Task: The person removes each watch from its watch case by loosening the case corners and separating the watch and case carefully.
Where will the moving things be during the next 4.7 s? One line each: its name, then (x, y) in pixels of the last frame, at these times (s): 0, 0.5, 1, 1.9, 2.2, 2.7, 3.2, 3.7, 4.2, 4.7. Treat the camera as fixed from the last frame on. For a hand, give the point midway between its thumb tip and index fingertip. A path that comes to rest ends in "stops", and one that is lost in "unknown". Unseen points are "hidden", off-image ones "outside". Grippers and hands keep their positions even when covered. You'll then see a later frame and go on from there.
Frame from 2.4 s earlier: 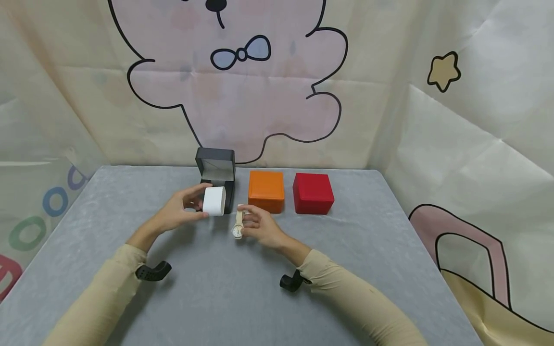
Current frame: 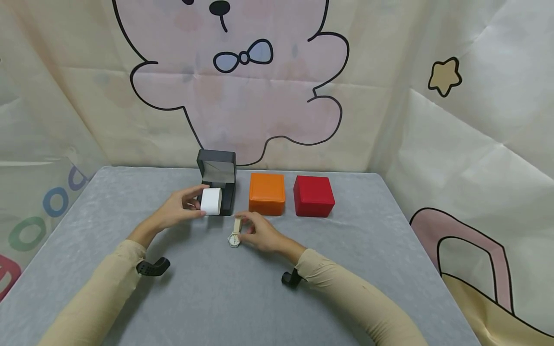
left hand: (209, 200) (210, 196) (213, 191) (213, 190) (214, 190) (216, 191) (215, 191) (216, 193) (216, 193) (213, 187)
right hand: (239, 228) (239, 226) (245, 223) (251, 227) (252, 228) (253, 228) (253, 229) (255, 229) (259, 228) (265, 225)

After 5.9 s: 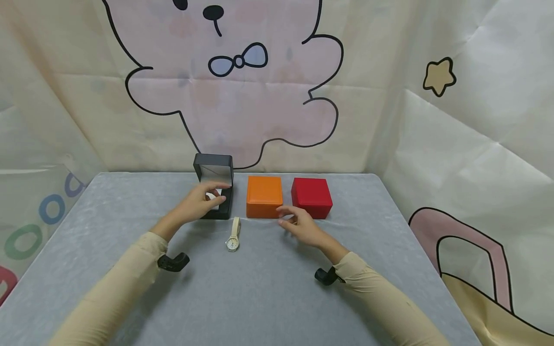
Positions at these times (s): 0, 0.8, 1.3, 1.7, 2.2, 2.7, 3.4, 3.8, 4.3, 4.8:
left hand: (230, 193) (245, 195) (256, 191) (259, 189) (260, 192) (260, 191) (260, 189) (261, 184) (261, 176) (259, 164)
right hand: (280, 218) (287, 214) (283, 210) (278, 207) (278, 204) (278, 206) (277, 204) (277, 207) (279, 203) (279, 202)

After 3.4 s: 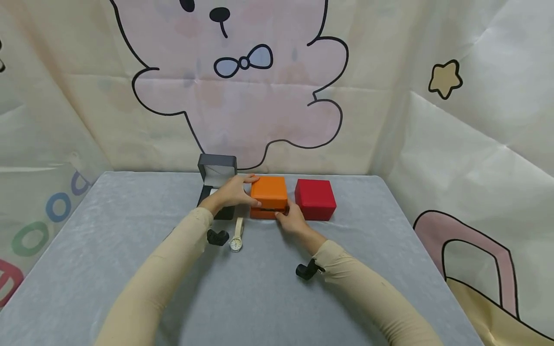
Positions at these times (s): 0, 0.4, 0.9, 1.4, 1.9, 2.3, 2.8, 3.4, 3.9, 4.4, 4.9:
left hand: (264, 190) (264, 185) (265, 177) (263, 165) (257, 160) (256, 163) (253, 166) (251, 172) (256, 181) (264, 186) (267, 191)

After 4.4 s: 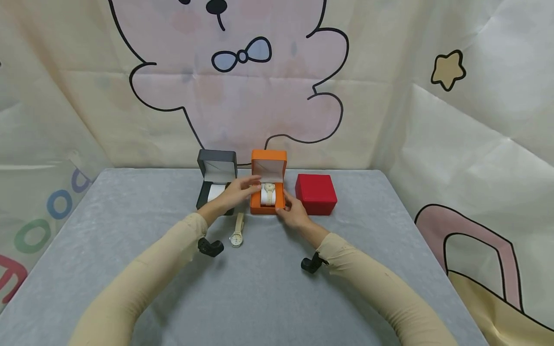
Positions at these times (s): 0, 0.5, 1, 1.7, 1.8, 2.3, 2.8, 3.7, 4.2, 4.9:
left hand: (264, 182) (267, 187) (269, 189) (268, 191) (268, 192) (267, 192) (268, 194) (271, 191) (269, 188) (266, 191)

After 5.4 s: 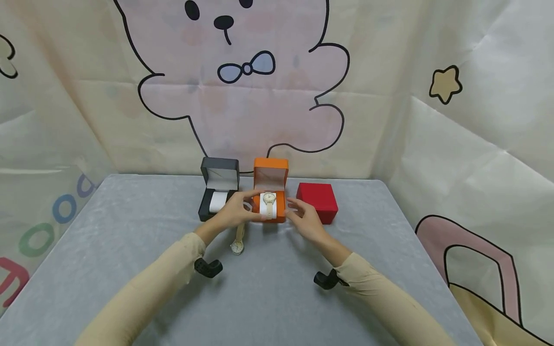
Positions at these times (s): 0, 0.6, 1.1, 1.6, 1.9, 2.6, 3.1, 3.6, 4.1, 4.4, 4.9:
white watch cushion: (267, 206) (267, 212) (270, 219) (271, 221) (273, 221) (273, 225) (272, 225) stops
cream strap wristwatch with gold dial: (269, 202) (269, 208) (271, 215) (274, 217) stops
left hand: (269, 204) (269, 211) (271, 218) (272, 221) stops
right hand: (289, 206) (285, 209) (276, 218) (273, 220) stops

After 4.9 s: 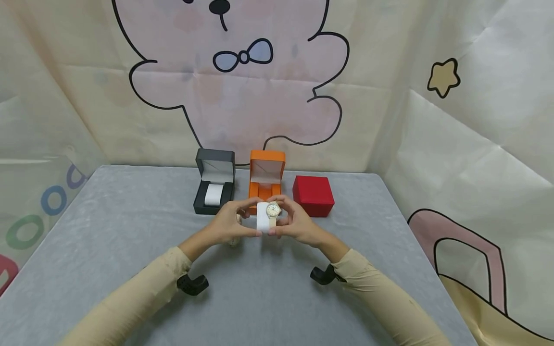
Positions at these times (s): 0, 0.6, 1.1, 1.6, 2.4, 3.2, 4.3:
white watch cushion: (266, 217) (264, 216) (262, 214) (262, 215) (263, 216) (259, 206) (257, 204)
cream strap wristwatch with gold dial: (274, 212) (273, 212) (272, 210) (273, 212) (274, 215) (279, 208) (282, 205)
left hand: (266, 217) (262, 214) (260, 213) (262, 214) (261, 214) (258, 207) (255, 205)
right hand: (270, 218) (268, 213) (269, 208) (269, 207) (271, 207) (275, 202) (285, 196)

